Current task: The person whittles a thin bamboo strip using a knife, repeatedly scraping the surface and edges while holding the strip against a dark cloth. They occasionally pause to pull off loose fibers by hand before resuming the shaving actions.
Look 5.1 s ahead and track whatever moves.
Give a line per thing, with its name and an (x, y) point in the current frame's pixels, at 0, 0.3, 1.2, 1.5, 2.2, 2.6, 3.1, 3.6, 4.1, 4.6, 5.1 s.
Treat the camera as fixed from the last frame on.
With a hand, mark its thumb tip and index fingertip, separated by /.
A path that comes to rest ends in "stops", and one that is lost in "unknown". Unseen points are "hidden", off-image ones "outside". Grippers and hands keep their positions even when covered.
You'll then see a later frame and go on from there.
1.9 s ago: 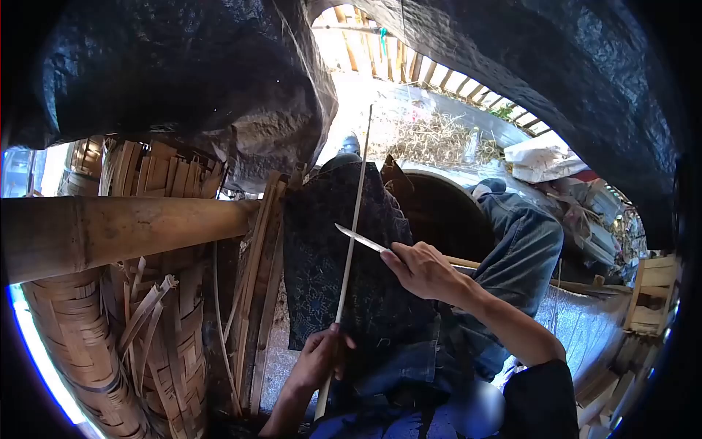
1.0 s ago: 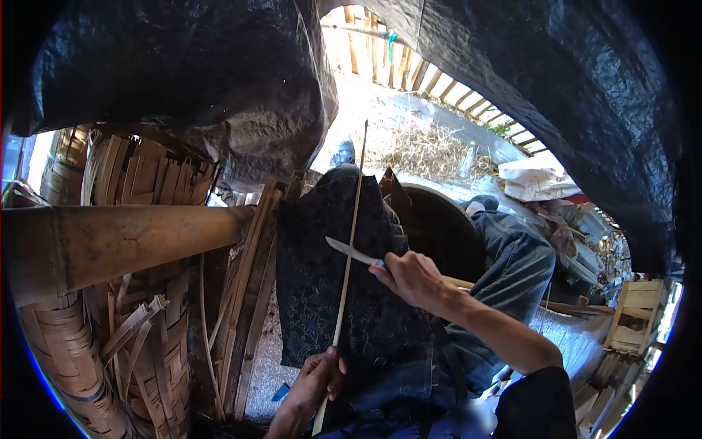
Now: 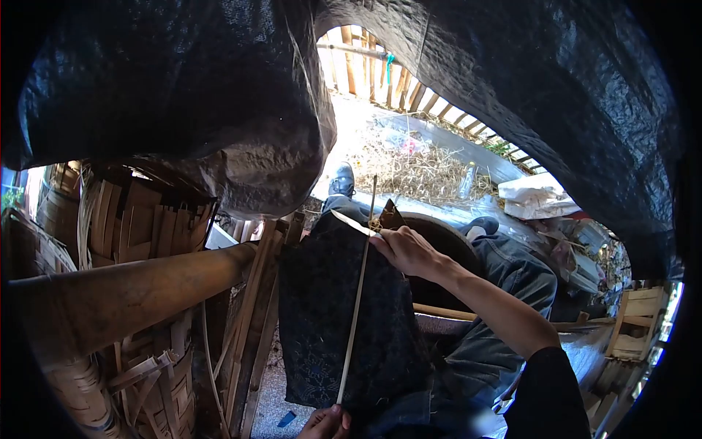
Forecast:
thin bamboo strip: (356, 307) (356, 308) (369, 318) (369, 310) (358, 314) (358, 314) (356, 304) (369, 329) (353, 318) (368, 305) (363, 309)
knife with blue handle: (372, 233) (369, 233) (406, 174) (411, 240) (377, 225) (422, 193) (427, 182) (402, 255) (394, 334) (389, 319) (383, 343)
left hand: (337, 406)/(346, 427) (335, 409)/(341, 431) (343, 419)/(346, 438) (344, 405)/(349, 424) (335, 416)/(341, 437) (331, 417)/(336, 434) (339, 404)/(347, 420) (340, 401)/(365, 410) (330, 392)/(345, 411) (350, 400)/(353, 413) (338, 394)/(348, 413)
right hand: (372, 238)/(392, 249) (373, 239)/(389, 248) (403, 172)/(403, 189) (415, 243)/(420, 256) (379, 230)/(388, 241) (423, 194)/(417, 218) (415, 183)/(403, 195) (377, 268)/(371, 278) (399, 345)/(410, 342) (385, 330)/(406, 334) (384, 354)/(403, 351)

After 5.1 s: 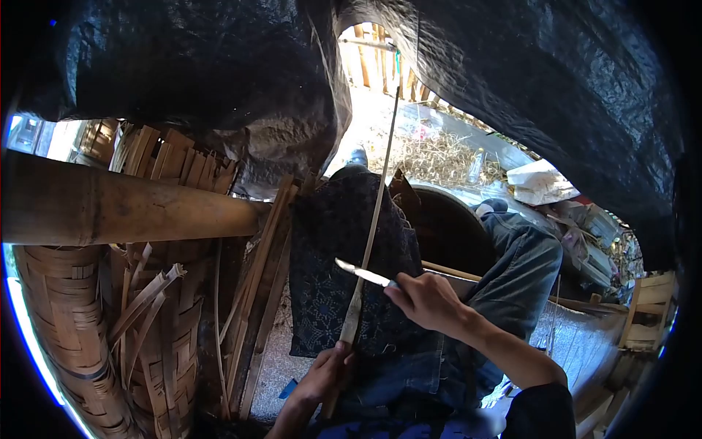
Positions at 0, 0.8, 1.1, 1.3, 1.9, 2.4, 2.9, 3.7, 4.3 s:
thin bamboo strip: (369, 250) (373, 255) (374, 262) (359, 258) (366, 266) (359, 284) (345, 299) (318, 322) (361, 264)
knife with blue handle: (387, 282) (406, 175) (400, 190) (415, 241) (383, 281) (387, 253) (382, 252) (438, 169) (393, 259)
left hand: (340, 340)/(349, 365) (328, 368)/(344, 393) (339, 340)/(357, 360) (339, 337)/(352, 357) (347, 348)/(350, 367) (323, 392)/(335, 402) (314, 425)/(315, 419) outside (331, 366)/(333, 385)
right hand: (387, 292)/(407, 294) (389, 175)/(381, 194) (389, 195)/(387, 215) (419, 252)/(423, 258) (384, 288)/(403, 293) (389, 260)/(409, 268) (384, 260)/(405, 267) (436, 173)/(435, 170) (395, 264)/(413, 273)

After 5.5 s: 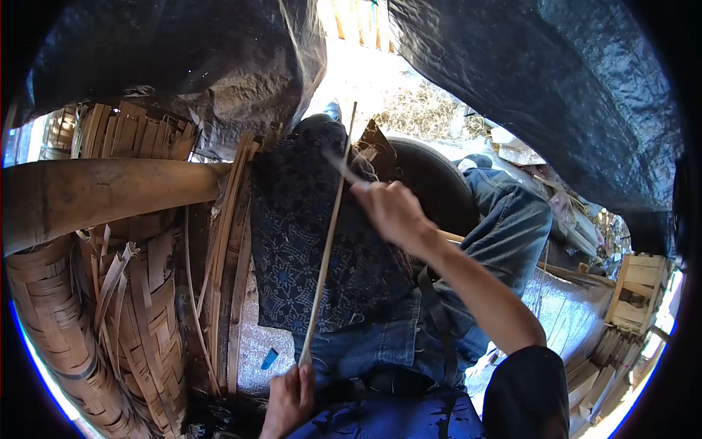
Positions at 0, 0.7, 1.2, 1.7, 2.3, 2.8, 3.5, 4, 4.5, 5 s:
thin bamboo strip: (327, 252) (322, 256) (307, 288) (295, 289) (335, 219) (318, 245) (335, 237) (334, 233) (336, 227) (336, 224)
knife with blue handle: (358, 182) (363, 195) (351, 183) (405, 138) (362, 236) (357, 250) (358, 259) (354, 249) (360, 193) (361, 159)
left hand: (311, 375)/(303, 378) (284, 375)/(287, 396) (274, 420)/(276, 415) (263, 422)/(269, 419) (312, 310)/(307, 326) (303, 312)/(317, 321) (317, 306)/(324, 315) (319, 304)/(322, 317) (315, 308)/(321, 319) (310, 317)/(315, 329)
right hand: (357, 190)/(380, 208) (368, 196)/(388, 216) (354, 190)/(379, 205) (404, 138)/(403, 167) (361, 244)/(382, 253) (357, 258)/(380, 265) (356, 266)/(387, 275) (352, 249)/(381, 259) (364, 205)/(378, 213) (362, 163)/(385, 186)

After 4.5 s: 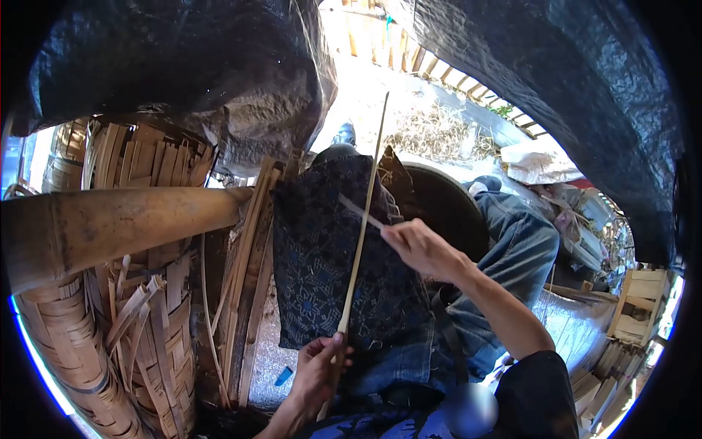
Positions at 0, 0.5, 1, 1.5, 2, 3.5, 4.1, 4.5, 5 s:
thin bamboo strip: (358, 258) (357, 253) (359, 243) (347, 236) (370, 256) (364, 286) (351, 303) (341, 308) (325, 304)
knife with blue handle: (382, 226) (382, 191) (409, 115) (438, 215) (372, 266) (383, 272) (381, 243) (377, 225) (408, 174)
left hand: (338, 334)/(342, 344) (332, 342)/(336, 353) (326, 360)/(331, 366) (336, 330)/(343, 341) (339, 325)/(346, 362) (337, 344)/(343, 366) (318, 379)/(321, 401) (304, 406)/(305, 424) (296, 409)/(298, 430)
right hand: (386, 239)/(398, 245) (384, 196)/(404, 218) (405, 118)/(404, 143) (443, 220)/(437, 238) (377, 278)/(389, 279) (380, 280)/(400, 290) (383, 251)/(403, 265) (380, 230)/(396, 244) (405, 181)/(415, 192)

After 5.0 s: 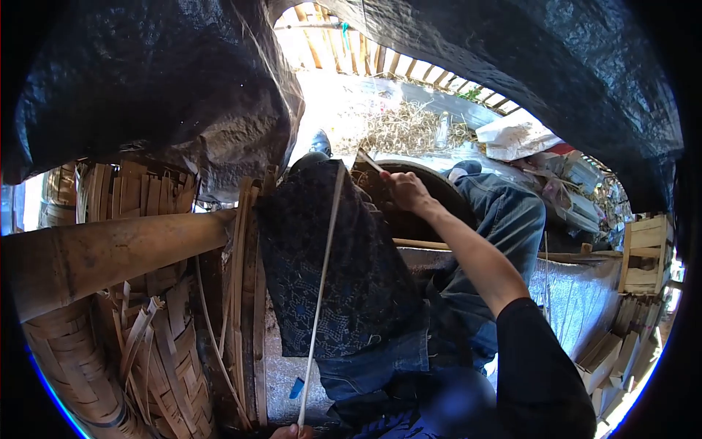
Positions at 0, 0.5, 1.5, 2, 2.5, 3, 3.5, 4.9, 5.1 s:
thin bamboo strip: (318, 307) (361, 285) (344, 307) (335, 312) (347, 288) (334, 252) (337, 260) (338, 295) (333, 297)
knife with blue handle: (382, 171) (390, 208) (368, 212) (374, 186) (419, 163) (374, 251) (364, 257) (355, 199) (352, 188)
left hand: (306, 413)/(311, 434) (323, 377)/(329, 397) (319, 409)/(323, 427) (309, 414)/(311, 431) (307, 400)/(311, 413) (324, 340)/(336, 358) (336, 340)/(338, 351) (328, 404)/(335, 413) (322, 406)/(335, 422)
right hand: (379, 179)/(391, 187) (394, 207)/(401, 222) (369, 214)/(377, 227) (372, 188)/(379, 204) (420, 164)/(411, 184) (377, 254)/(392, 263) (362, 261)/(388, 270) (358, 205)/(374, 216) (354, 188)/(368, 201)

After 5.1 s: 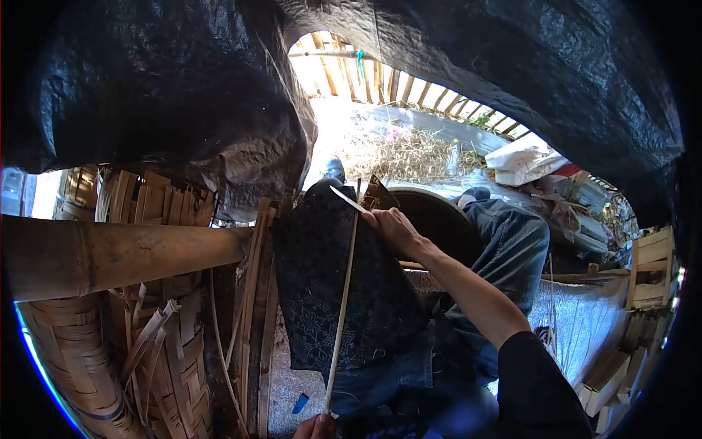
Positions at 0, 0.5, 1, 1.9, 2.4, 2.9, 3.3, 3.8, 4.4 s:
thin bamboo strip: (342, 313) (345, 322) (351, 280) (354, 274) (357, 277) (367, 272) (369, 267) (370, 272) (349, 261)
knife with blue handle: (364, 212) (383, 206) (402, 215) (376, 295) (379, 287) (389, 250) (386, 292) (382, 256) (368, 274)
left hand: (325, 416)/(336, 432) (324, 428)/(336, 438) (327, 376)/(335, 393) (341, 333)/(354, 342) (352, 328)/(357, 332) (357, 330)/(361, 334) (359, 329)/(364, 333) (361, 328)/(362, 332) (350, 333)/(358, 342)
right hand: (366, 212)/(379, 225) (377, 208)/(393, 224) (408, 215)/(416, 228) (376, 302)/(395, 304) (377, 294)/(401, 298) (388, 254)/(406, 266) (380, 296)/(405, 307) (380, 258)/(397, 272) (366, 281)/(387, 288)

